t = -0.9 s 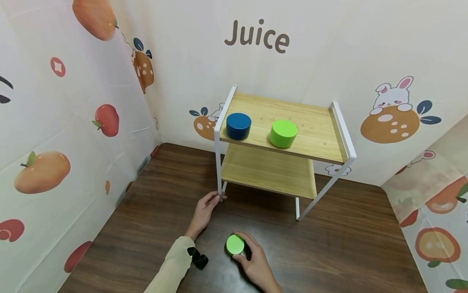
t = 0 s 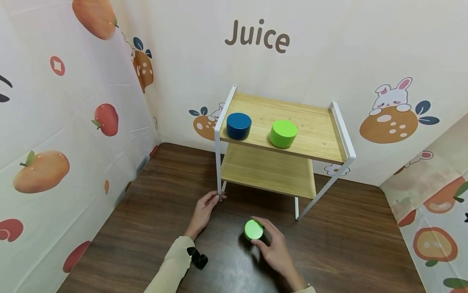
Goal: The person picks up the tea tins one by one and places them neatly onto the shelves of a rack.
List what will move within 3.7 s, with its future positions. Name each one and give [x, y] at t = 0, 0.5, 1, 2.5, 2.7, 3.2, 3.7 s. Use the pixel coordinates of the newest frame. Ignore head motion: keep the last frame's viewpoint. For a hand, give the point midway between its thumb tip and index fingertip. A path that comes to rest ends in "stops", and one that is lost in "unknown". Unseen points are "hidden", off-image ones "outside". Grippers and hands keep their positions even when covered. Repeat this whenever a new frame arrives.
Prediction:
round green tea tin: [253, 230] [266, 216] [276, 206] [314, 169] [321, 161] [326, 145] [328, 143]
right hand: [251, 231] [264, 217] [274, 206] [314, 168] [321, 159] [328, 146] [328, 141]

